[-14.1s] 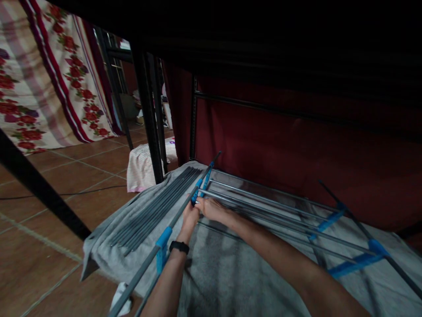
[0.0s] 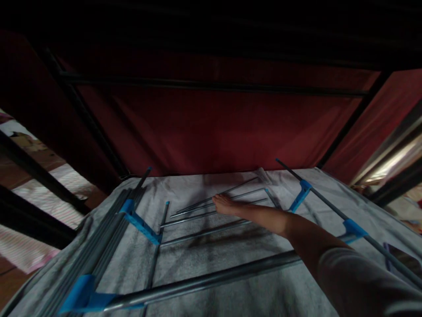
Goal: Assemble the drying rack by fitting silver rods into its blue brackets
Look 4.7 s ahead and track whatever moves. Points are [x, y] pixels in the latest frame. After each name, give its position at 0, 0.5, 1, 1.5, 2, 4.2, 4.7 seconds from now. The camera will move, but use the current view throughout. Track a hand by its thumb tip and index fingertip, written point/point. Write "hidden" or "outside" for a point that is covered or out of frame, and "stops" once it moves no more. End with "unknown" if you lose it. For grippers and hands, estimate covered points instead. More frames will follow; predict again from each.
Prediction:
silver rod: [214, 198] [215, 195] [202, 172] [230, 191] [237, 201] [235, 198] [233, 194]
right hand: [219, 207]/[213, 206] [216, 199]/[210, 198] [212, 176]/[207, 172] [217, 202]/[220, 194] [211, 210]/[216, 206] [208, 209]/[210, 205] [203, 205]/[207, 202]

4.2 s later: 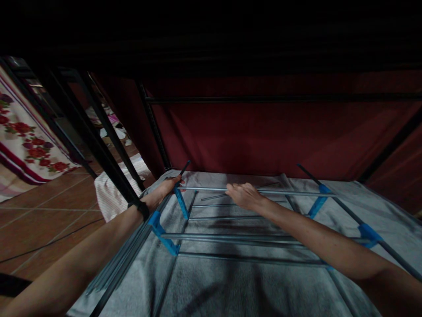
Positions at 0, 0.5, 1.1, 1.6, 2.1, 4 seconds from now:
silver rod: [251, 191] [249, 188] [236, 185] [237, 186] [233, 186] [236, 188]
rack side frame with blue brackets: hidden hidden [166, 232] [190, 239] stops
right hand: [226, 193]/[229, 193] [224, 190]/[227, 190] [217, 188]/[221, 185] [250, 188]/[245, 184] [321, 183]/[320, 186] unknown

